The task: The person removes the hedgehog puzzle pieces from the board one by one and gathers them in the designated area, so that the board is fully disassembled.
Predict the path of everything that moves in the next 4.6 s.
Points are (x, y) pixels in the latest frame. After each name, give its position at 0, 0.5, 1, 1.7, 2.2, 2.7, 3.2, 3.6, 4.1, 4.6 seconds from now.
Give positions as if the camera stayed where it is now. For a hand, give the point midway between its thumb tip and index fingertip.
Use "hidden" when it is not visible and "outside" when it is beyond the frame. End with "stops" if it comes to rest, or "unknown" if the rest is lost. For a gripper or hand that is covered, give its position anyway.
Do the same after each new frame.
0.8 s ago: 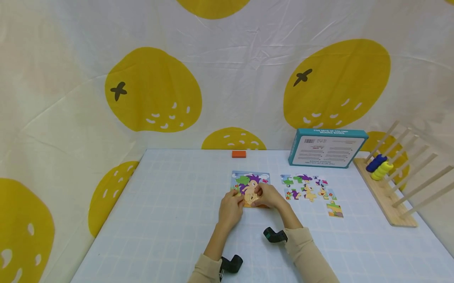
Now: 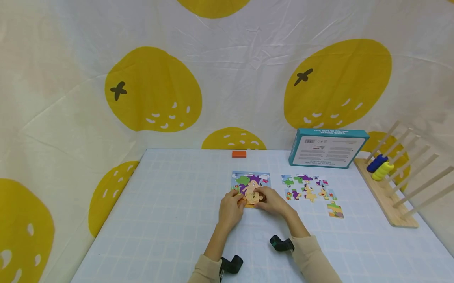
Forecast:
tan hedgehog face puzzle piece: (253, 198) (281, 198) (315, 204) stops
right hand: (254, 200) (284, 198) (317, 206) (321, 209) (319, 209) (317, 209) stops

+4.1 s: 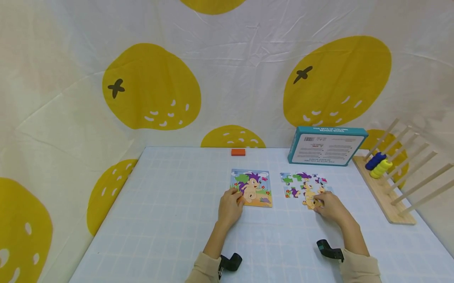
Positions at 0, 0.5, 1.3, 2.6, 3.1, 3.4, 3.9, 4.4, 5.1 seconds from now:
right hand: (316, 206) (315, 207) (315, 210) (296, 197) (251, 194) (243, 197) (239, 198) (238, 197) (236, 193)

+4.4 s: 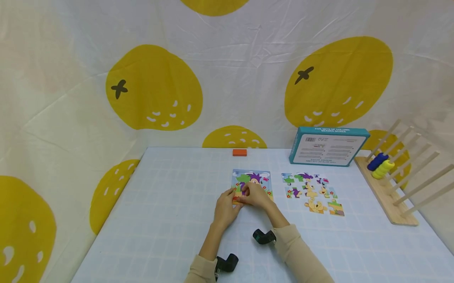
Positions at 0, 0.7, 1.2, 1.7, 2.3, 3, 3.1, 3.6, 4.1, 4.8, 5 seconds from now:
corner puzzle piece with red spot and purple spikes: (238, 196) (238, 194) (239, 195) (251, 194) (292, 195) (300, 206) (300, 206) (299, 207) stops
right hand: (239, 197) (238, 193) (239, 195) (254, 197) (297, 199) (304, 206) (301, 206) (296, 207) (296, 209) stops

